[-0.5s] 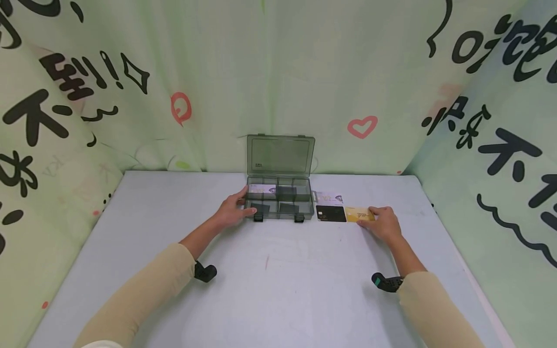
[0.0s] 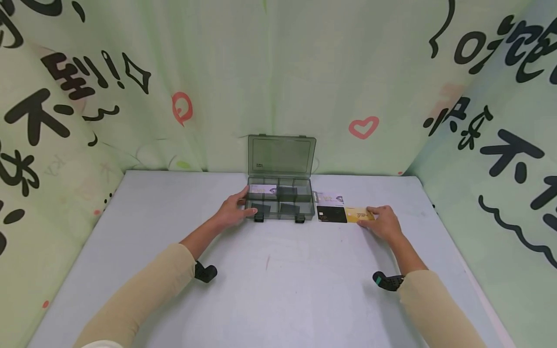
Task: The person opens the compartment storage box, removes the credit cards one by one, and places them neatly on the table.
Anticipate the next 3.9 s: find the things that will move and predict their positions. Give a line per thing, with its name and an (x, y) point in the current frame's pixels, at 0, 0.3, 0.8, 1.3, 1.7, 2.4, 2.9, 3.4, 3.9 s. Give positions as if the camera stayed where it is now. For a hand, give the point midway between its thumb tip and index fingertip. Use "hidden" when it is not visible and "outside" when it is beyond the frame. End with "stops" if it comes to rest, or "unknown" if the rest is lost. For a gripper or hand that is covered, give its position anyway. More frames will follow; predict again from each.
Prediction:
right hand: (370, 213) (369, 212) (354, 202) (335, 198) (322, 196) (306, 194) (301, 191) (293, 188) (284, 188)

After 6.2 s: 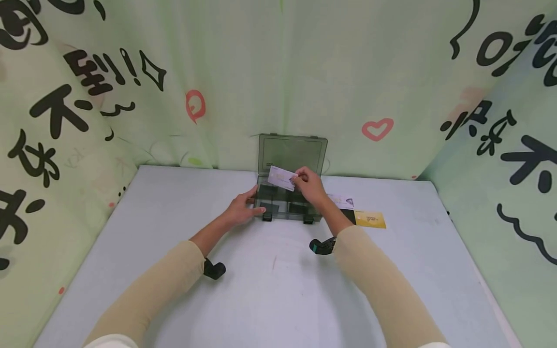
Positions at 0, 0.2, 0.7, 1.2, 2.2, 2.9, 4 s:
light purple credit card: (282, 178) (288, 182) (311, 191) (336, 193) (369, 200) stops
right hand: (300, 177) (307, 177) (324, 181) (347, 185) (381, 192) (382, 197) (383, 199)

